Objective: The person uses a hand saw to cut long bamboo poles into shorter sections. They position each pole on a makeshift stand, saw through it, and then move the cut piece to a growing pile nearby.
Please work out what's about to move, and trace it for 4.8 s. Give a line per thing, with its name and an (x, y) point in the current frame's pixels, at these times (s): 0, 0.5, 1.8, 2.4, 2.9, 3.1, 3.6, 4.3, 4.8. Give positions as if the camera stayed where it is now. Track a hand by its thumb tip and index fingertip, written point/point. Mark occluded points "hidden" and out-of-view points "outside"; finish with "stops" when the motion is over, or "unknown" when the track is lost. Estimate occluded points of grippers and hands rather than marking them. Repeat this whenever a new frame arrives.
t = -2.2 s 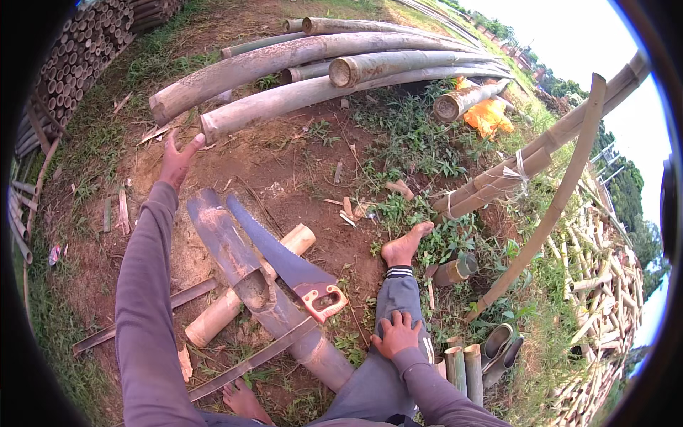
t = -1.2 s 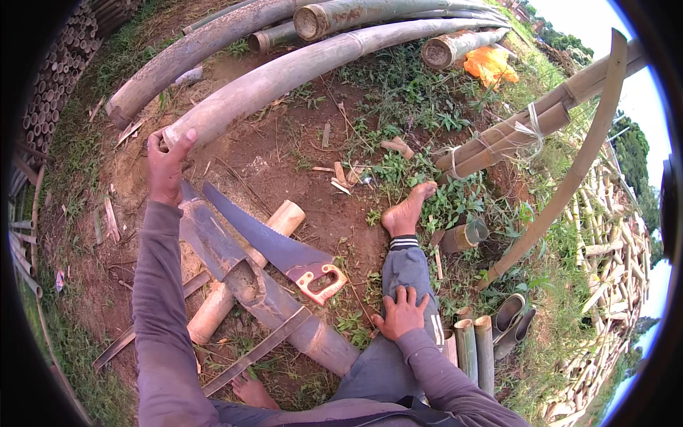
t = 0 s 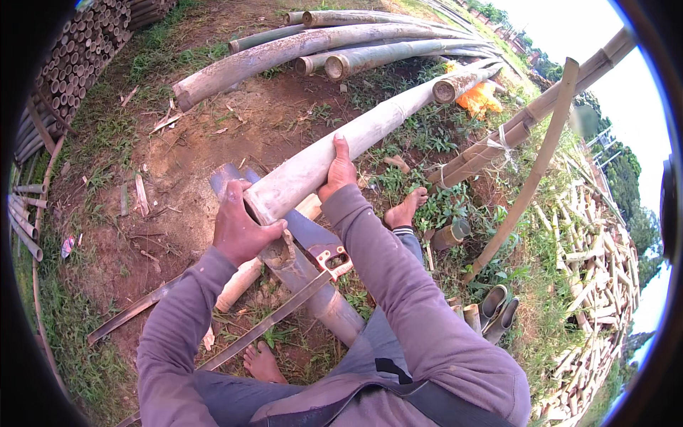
long grey-green bamboo pole: (390, 115) (316, 181) (262, 208) (290, 181) (257, 220) (248, 226) (233, 240) (223, 233) (221, 220)
long thin bamboo measuring strip: (251, 336) (251, 336) (251, 336) (251, 336) (251, 336) (251, 336) (251, 336) (251, 336) (181, 371)
left hand: (281, 223)/(248, 185) (111, 384)/(92, 348) unknown
right hand: (339, 133)/(328, 141) (175, 373)/(165, 346) (275, 179)/(259, 182) (352, 218)/(353, 218) (368, 126)/(361, 143) (364, 118)/(361, 125) (239, 198)/(237, 200) (270, 324)/(261, 302) (291, 303)/(278, 290)

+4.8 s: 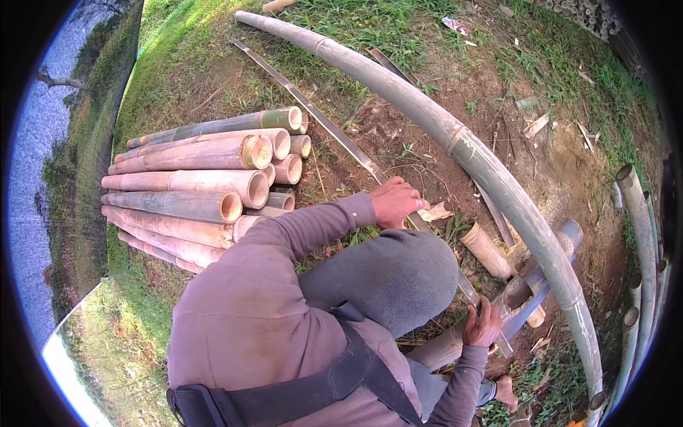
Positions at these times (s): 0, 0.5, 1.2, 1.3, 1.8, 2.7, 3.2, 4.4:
hand saw with orange handle: (525, 312) (525, 312) (525, 312) (525, 312) (525, 312) (525, 312) (522, 318) (523, 295)
long thin bamboo measuring strip: (371, 169) (396, 158) (379, 114) (379, 113) (377, 97) (445, 130) (443, 124) (444, 121)
left hand: (416, 228)/(429, 204) (414, 190)/(404, 167) (380, 129)/(373, 102) (379, 125)/(371, 100) (375, 107)/(366, 85) (446, 145)/(458, 135) (445, 136)/(455, 129) (450, 137)/(458, 129)
right hand: (469, 309)/(483, 297) (499, 293)/(521, 279) (483, 237)/(492, 214) (481, 231)/(489, 208) (477, 214)/(487, 192) (510, 306)/(525, 314) (476, 329)/(482, 334) (463, 300)/(459, 301)

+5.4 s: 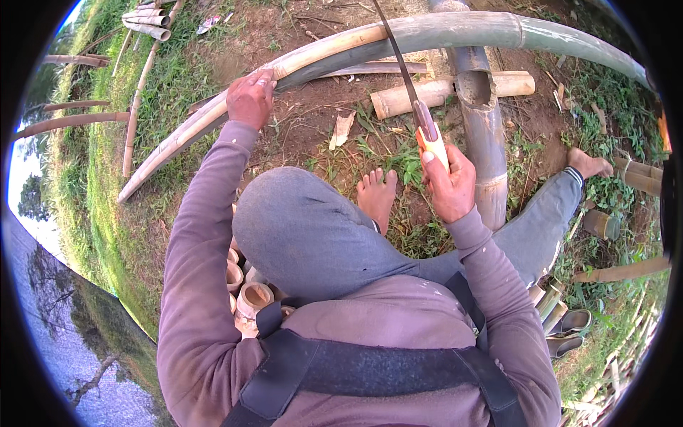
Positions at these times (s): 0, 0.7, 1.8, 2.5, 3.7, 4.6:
long grey-green bamboo pole: (416, 32) (416, 32) (426, 45) (458, 24) (449, 24) (448, 29)
hand saw with orange handle: (412, 91) (475, 81) (525, 85) (504, 83) (483, 67) (483, 54)
long thin bamboo measuring strip: (251, 85) (270, 143) (332, 151) stops
left hand: (272, 84)/(271, 72) (295, 141)/(290, 123) (236, 85)/(254, 76) (383, 68)/(361, 41) (405, 49)/(392, 17) (408, 54)/(400, 21)
right hand: (422, 154)/(423, 158) (482, 156)/(478, 157) (522, 161)/(520, 159) (504, 160)/(519, 148) (502, 144)/(515, 125) (506, 117)/(514, 105)

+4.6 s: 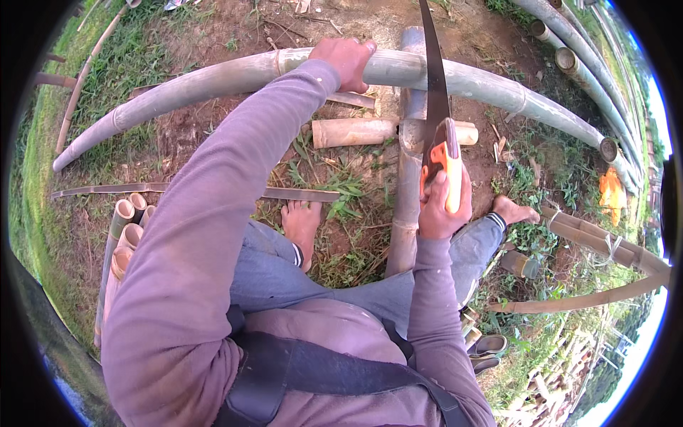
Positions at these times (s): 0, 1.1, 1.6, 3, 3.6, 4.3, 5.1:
long grey-green bamboo pole: (411, 69) (414, 66) (414, 65) (415, 64) (425, 68) (421, 64) (423, 59)
hand saw with orange handle: (439, 107) (442, 70) (442, 64) (442, 69) (448, 71) (447, 94) (443, 109)
left hand: (362, 85)/(366, 50) (361, 80)/(366, 44) (361, 79)/(367, 44) (360, 79)/(362, 41) (360, 81)/(359, 44) (343, 67)/(350, 33) (337, 61)/(343, 29)
right hand: (444, 172)/(455, 160) (445, 126)/(457, 117) (444, 117)/(454, 109) (447, 115)/(461, 107) (439, 134)/(447, 136) (427, 152)/(436, 148) (415, 146)/(427, 148)

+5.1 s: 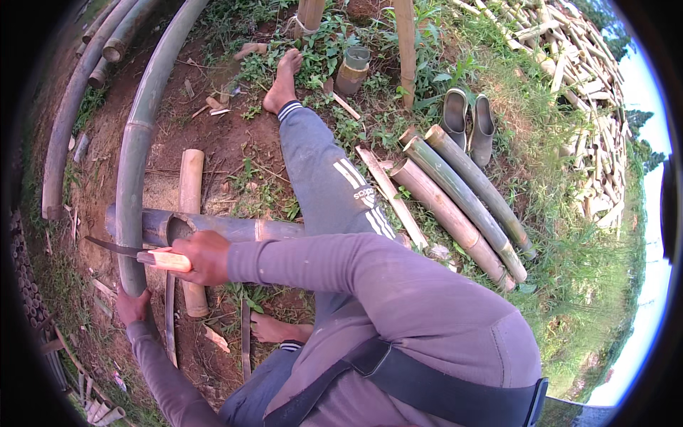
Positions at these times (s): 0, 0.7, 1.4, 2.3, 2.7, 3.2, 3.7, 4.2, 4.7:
long grey-green bamboo pole: (129, 224) (128, 221) (129, 251) (124, 233) (130, 236) (133, 243) stops
hand saw with orange handle: (142, 255) (126, 254) (130, 242) (143, 228) (99, 160) (97, 130) (102, 147) (114, 141) (133, 141)
short pale bamboo offcut: hidden hidden (69, 172) (69, 172) (69, 172) (69, 172) (69, 172) (69, 172) (91, 194)
left hand: (145, 290)/(124, 280) (151, 287)/(127, 279) (157, 286)/(136, 281) (156, 290)/(132, 281) (143, 283)/(126, 276) (156, 298)/(128, 299) (158, 299)/(129, 299) (153, 291)/(129, 299) (153, 291)/(129, 298)
right hand: (175, 276)/(178, 259) (156, 269)/(163, 254) (170, 250)/(172, 241) (191, 240)/(192, 226) (107, 123)/(107, 137) (102, 102)/(99, 113) (102, 99)/(104, 112) (131, 149)/(126, 134) (98, 177)/(109, 165)

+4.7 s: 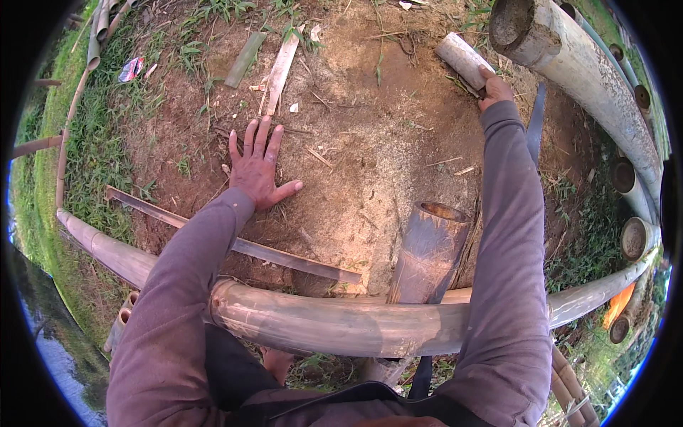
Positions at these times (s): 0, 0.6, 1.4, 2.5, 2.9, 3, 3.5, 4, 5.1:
long grey-green bamboo pole: (390, 329) (390, 329) (390, 329) (390, 329) (390, 329) (390, 329) (390, 329) (390, 329) (404, 323)
hand saw with orange handle: (536, 123) (536, 123) (536, 123) hidden hidden hidden hidden hidden (526, 152)
short pale bamboo offcut: (464, 61) (574, 291) (422, 378) (416, 366) (412, 373) (413, 369) hidden hidden hidden
thick dark notched bamboo log: (416, 283) (416, 283) (416, 283) (373, 291) (366, 298) (366, 298) (365, 303) (373, 308) (398, 364)
left hand: (296, 183)/(276, 125) (292, 156)/(283, 109) (298, 327)/(298, 312) (377, 218)/(387, 207) (362, 222)/(372, 210) (362, 220)/(372, 209) (357, 222)/(367, 211) (362, 222)/(371, 211) (299, 336)/(323, 322)
right hand: (477, 63)/(483, 78) (589, 283)/(597, 256) (433, 341)/(435, 335) (399, 336)/(413, 322) (390, 335)/(400, 320) (390, 332)/(400, 315) (390, 324)/(399, 306) (392, 310)/(398, 296) (508, 214)/(521, 202)

